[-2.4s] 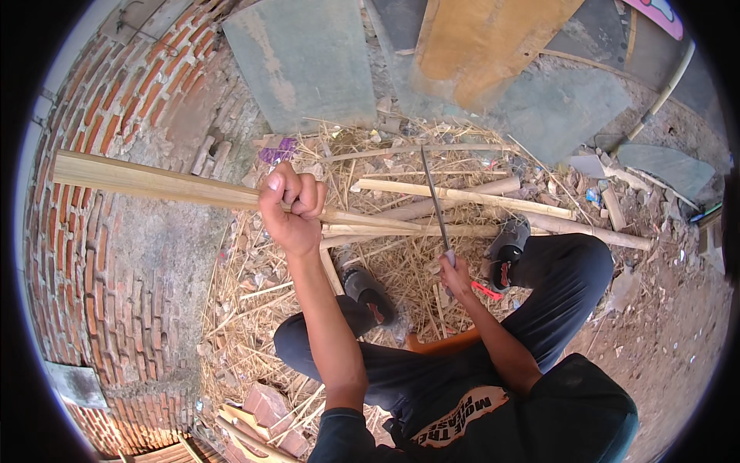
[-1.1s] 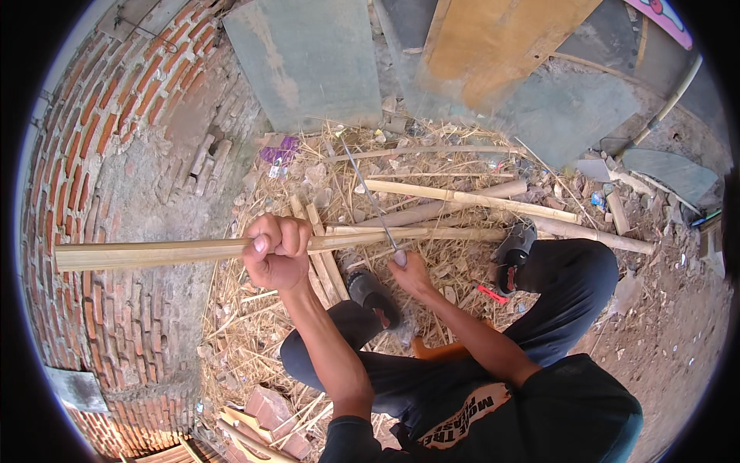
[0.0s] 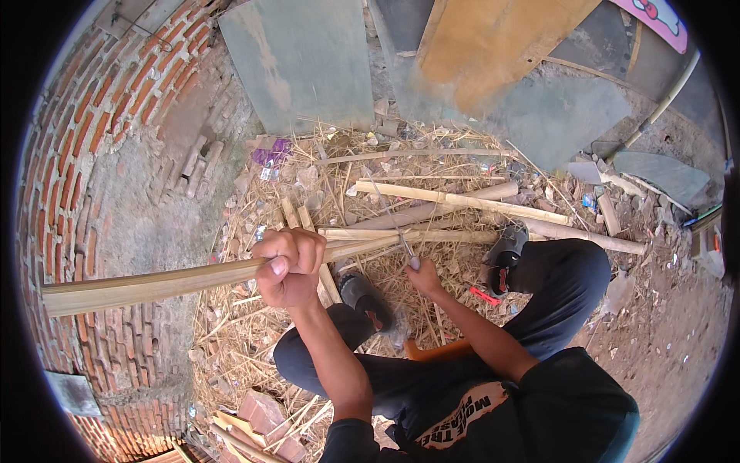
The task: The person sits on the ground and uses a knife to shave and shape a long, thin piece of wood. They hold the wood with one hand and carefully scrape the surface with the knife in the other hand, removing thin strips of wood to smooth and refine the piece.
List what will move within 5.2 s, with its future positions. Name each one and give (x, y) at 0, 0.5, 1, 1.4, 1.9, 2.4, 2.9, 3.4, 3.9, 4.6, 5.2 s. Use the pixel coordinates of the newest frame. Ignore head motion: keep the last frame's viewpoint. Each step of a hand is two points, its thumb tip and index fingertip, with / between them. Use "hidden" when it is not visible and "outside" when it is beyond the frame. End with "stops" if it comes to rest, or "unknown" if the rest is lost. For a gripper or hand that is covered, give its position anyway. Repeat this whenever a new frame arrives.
long bamboo strip: (237, 272) (240, 273) (244, 274) (242, 280) (247, 291) (245, 292) (251, 295) (247, 291) (244, 282) (235, 282) (236, 269)
machete: (404, 240) (371, 217) (381, 218) (414, 246) (375, 229) (419, 248) (430, 253) (399, 232) (432, 250) (439, 259) (424, 229)
left hand: (278, 258)/(280, 270) (286, 257)/(286, 270) (289, 262)/(289, 273) (294, 264)/(292, 275) (299, 273)/(298, 282) (304, 275)/(301, 283) (312, 278)/(308, 285) (304, 277)/(300, 284) (289, 268)/(290, 281) (268, 268)/(273, 281) (233, 266)/(268, 256)
right hand: (403, 266)/(408, 271) (397, 269)/(402, 272) (402, 269)/(407, 274) (425, 273)/(430, 277) (407, 278)/(412, 278) (426, 276)/(431, 283) (439, 281)/(445, 283) (419, 277)/(427, 279) (437, 287)/(443, 290) (451, 294)/(456, 298) (429, 272)/(434, 279)

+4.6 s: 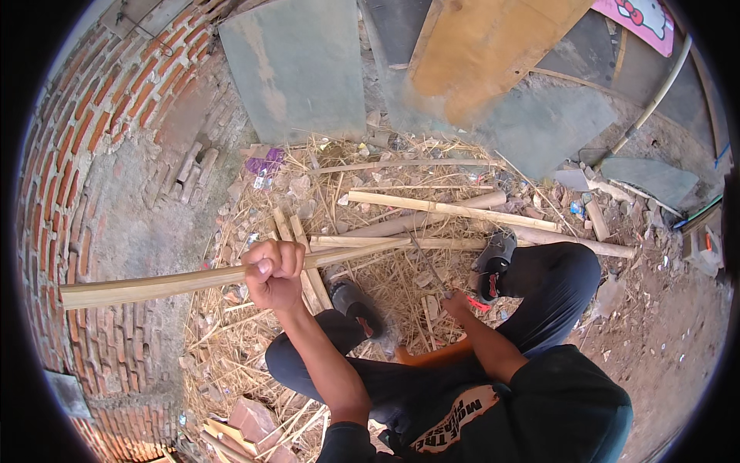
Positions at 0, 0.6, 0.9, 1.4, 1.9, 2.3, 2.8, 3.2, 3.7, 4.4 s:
long bamboo strip: (231, 275) (233, 262) (236, 264) (240, 261) (245, 259) (239, 271) (239, 275) (240, 280) (243, 265) (244, 261)
machete: (430, 266) (415, 236) (365, 221) (382, 218) (387, 222) (363, 224) (364, 224) (411, 257) (412, 263) (425, 267)
left hand: (264, 262)/(269, 277) (231, 258)/(264, 252) (223, 293)/(273, 256) (234, 285)/(279, 253) (229, 283)/(276, 255) (224, 290)/(270, 263) (228, 296)/(274, 266) (237, 296)/(283, 266) (221, 288)/(262, 262) (230, 289)/(277, 256)
right hand: (442, 301)/(447, 305) (420, 278)/(425, 285) (383, 284)/(390, 293) (386, 270)/(389, 279) (393, 270)/(396, 279) (385, 278)/(390, 285) (387, 277)/(394, 282) (414, 279)/(420, 287) (424, 288)/(426, 307) (435, 291)/(441, 306)

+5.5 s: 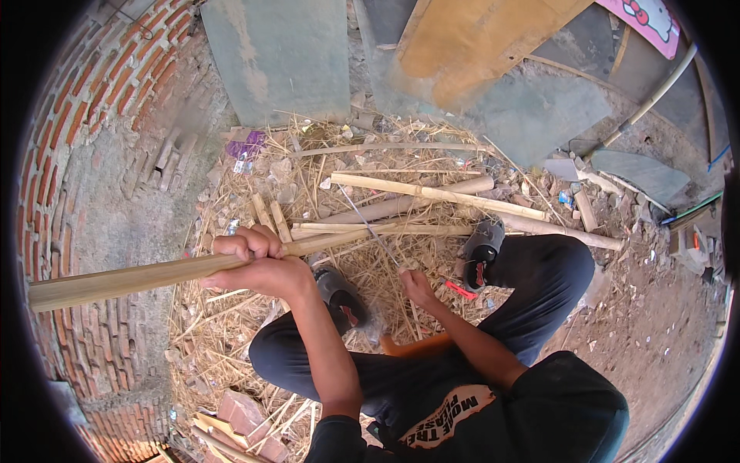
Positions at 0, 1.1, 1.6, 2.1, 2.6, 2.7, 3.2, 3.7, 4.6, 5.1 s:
long bamboo strip: (220, 263) (221, 259) (251, 258) (249, 258) (273, 278) (277, 279) (321, 289) (354, 276) (404, 245) (398, 240)
machete: (375, 234) (407, 251) (417, 257) (417, 246) (387, 217) (397, 202) (492, 155) (519, 152) (338, 240) (326, 251)
left hand: (196, 288)/(243, 255) (185, 284)/(228, 258) (176, 288)/(213, 261) (164, 291)/(202, 268) (161, 366)/(176, 338) (164, 378)/(176, 354) (181, 375)/(194, 378) (242, 365)/(238, 368) (385, 318)/(376, 322) (382, 305)/(373, 317)
right hand: (403, 271)/(406, 287) (416, 271)/(417, 293) (422, 279)/(431, 295) (427, 269)/(424, 288) (395, 266)/(404, 278) (397, 253)/(399, 264) (448, 190)/(432, 188) (475, 178)/(460, 178) (434, 279)/(438, 260) (430, 268)/(427, 249)

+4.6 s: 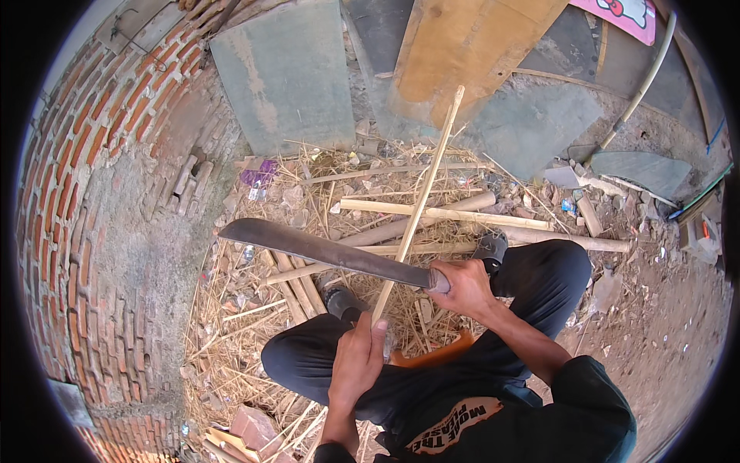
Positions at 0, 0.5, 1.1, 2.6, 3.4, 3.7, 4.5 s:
long bamboo strip: (399, 257) (394, 252) (387, 285) (355, 315) (371, 281) (363, 295) (312, 315)
machete: (341, 256) (325, 270) (372, 157) (402, 137) (299, 267) (307, 211) (411, 198)
left hand: (384, 323)/(376, 328) (381, 312)/(374, 324) (372, 344)/(368, 354) (335, 399)/(333, 409) (359, 340)/(370, 346) (354, 355)/(355, 362) (310, 375)/(316, 382)
right hand: (430, 288)/(433, 270) (427, 279)/(424, 262) (451, 205)/(454, 197) (458, 180)/(465, 181) (403, 273)/(396, 255) (406, 230)/(405, 220) (441, 240)/(447, 243)

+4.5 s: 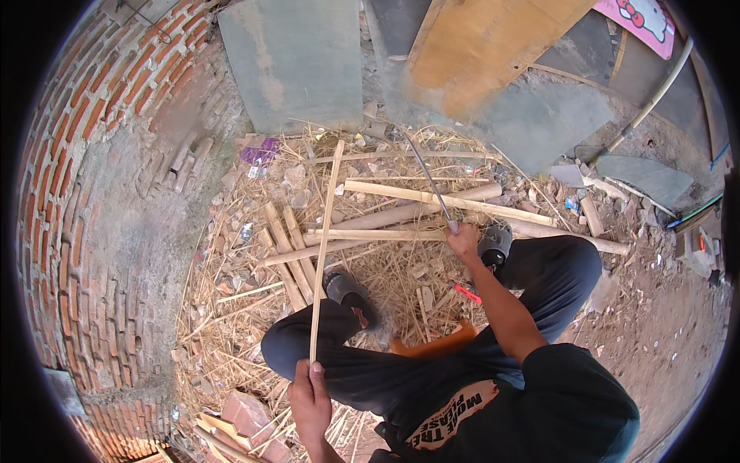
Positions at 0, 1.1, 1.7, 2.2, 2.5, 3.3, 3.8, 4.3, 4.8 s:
long bamboo strip: (317, 301) (364, 236) (370, 237) (428, 220) (452, 207) (427, 195) (434, 189) stops
machete: (430, 182) (397, 273) stops
red utility knife: (467, 294) (467, 294) (446, 265) (573, 174) (573, 134) (544, 130) (543, 243) (606, 267) (608, 262)
left hand: (314, 365)/(319, 372) (361, 303)/(356, 306) (373, 283)/(360, 285) (428, 255)/(414, 249) (435, 282)/(395, 243) (384, 302)/(377, 301) (412, 291)/(410, 291) (413, 286)/(410, 284) (414, 282)/(411, 283)
right hand: (446, 228)/(452, 232) (453, 299)/(461, 294) (445, 263)/(451, 259) (487, 156)/(464, 149) (485, 128)/(462, 142) (545, 115)/(513, 118) (450, 260)/(448, 233) (446, 261)/(444, 233) (445, 264)/(442, 234)

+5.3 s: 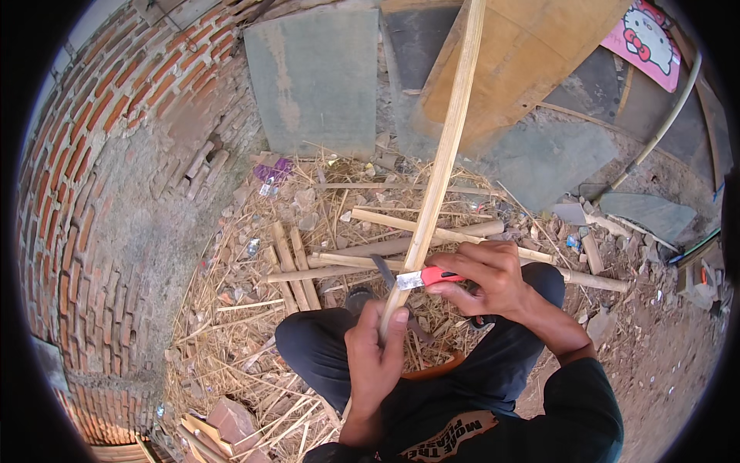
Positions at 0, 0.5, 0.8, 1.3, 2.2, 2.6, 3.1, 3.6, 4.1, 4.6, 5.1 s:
long bamboo strip: (427, 220) (435, 228) (431, 227) (434, 241) (434, 254) (416, 252) (423, 240) (393, 247) (404, 268) (385, 269) (383, 279)
red utility knife: (435, 275) (454, 247) (456, 236) (483, 177) (506, 73) (498, 83) (503, 89) (491, 162) (503, 105) (497, 115) (517, 146)
left hand: (400, 310)/(399, 318) (400, 327)/(395, 333) (394, 337)/(389, 347) (387, 356)/(382, 367) (376, 397)/(377, 399) (362, 395)/(354, 393) (395, 341)/(388, 322) (369, 338)/(364, 328) (370, 346)/(361, 337) (337, 355)/(332, 346) (306, 369)/(302, 359)
right hand: (434, 289)/(433, 262) (449, 257)/(453, 236) (450, 248)/(454, 229) (473, 186)/(480, 169) (500, 75)/(508, 73) (492, 85)/(497, 84) (504, 78)/(489, 92) (480, 154)/(467, 174) (482, 104)/(488, 112) (479, 123)/(487, 136) (504, 170)/(503, 178)

